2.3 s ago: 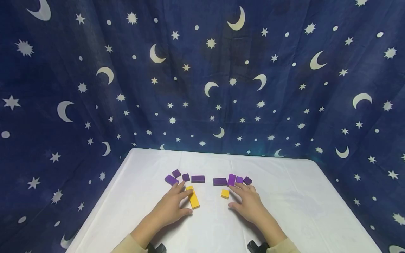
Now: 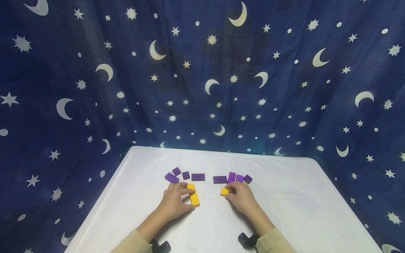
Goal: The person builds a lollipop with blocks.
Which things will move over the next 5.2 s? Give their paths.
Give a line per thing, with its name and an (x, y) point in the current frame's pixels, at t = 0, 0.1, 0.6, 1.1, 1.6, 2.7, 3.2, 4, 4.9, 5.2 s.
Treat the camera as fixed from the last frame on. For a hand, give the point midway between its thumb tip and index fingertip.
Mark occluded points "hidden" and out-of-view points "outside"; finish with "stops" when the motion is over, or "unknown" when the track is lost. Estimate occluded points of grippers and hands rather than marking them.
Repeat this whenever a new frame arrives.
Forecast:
long yellow block: (194, 195) (193, 196) (196, 198) (200, 202) (205, 209) (209, 215) stops
small yellow square block: (225, 191) (225, 191) (223, 192) (223, 193) (220, 195) (217, 197) (216, 197) (214, 198) stops
left hand: (196, 201) (196, 201) (198, 204) (203, 209) (208, 216) (211, 223) stops
right hand: (227, 194) (227, 194) (226, 194) (225, 195) (221, 197) (219, 200) (218, 200) (217, 198) stops

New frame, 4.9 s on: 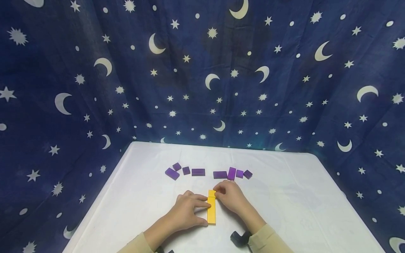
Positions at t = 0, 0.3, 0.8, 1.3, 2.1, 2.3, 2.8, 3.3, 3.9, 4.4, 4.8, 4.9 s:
left hand: (211, 217) (212, 217) (212, 217) (212, 217) (212, 208) stops
right hand: (216, 194) (215, 194) (215, 194) (215, 194) (215, 194) (216, 193) (220, 188) (224, 181) (226, 174) stops

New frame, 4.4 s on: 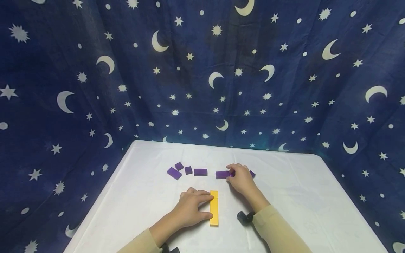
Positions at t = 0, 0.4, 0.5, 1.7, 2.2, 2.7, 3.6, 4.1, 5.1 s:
purple rectangular block: (223, 175) (223, 175) (223, 175) (219, 177) (217, 181) (216, 184) (214, 185) stops
right hand: (229, 173) (227, 175) (227, 175) (224, 178) (222, 182) (221, 185) stops

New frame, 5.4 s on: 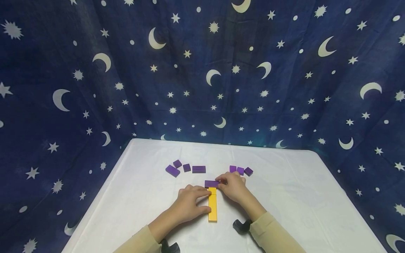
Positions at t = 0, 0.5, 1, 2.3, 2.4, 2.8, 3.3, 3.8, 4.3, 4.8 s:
right hand: (218, 184) (219, 184) (219, 184) (227, 181) (229, 180) (236, 178) (246, 176) (253, 175) stops

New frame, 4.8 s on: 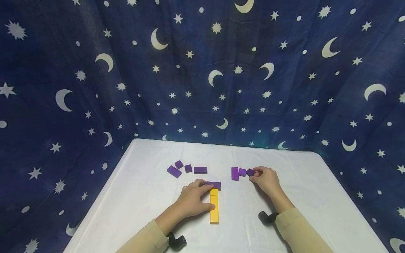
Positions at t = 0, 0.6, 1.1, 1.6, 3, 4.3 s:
dark purple square block: (251, 172) (250, 173) (249, 172) (244, 171) (224, 174) (219, 178)
right hand: (254, 175) (254, 175) (253, 175) (249, 173) (227, 176) (221, 180)

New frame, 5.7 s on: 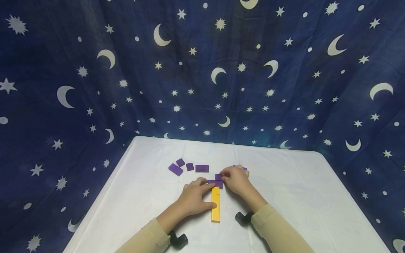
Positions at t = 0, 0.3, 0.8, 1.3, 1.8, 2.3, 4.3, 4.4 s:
right hand: (222, 177) (222, 177) (228, 175) (237, 175) (244, 175) (248, 173) (244, 170) (243, 171)

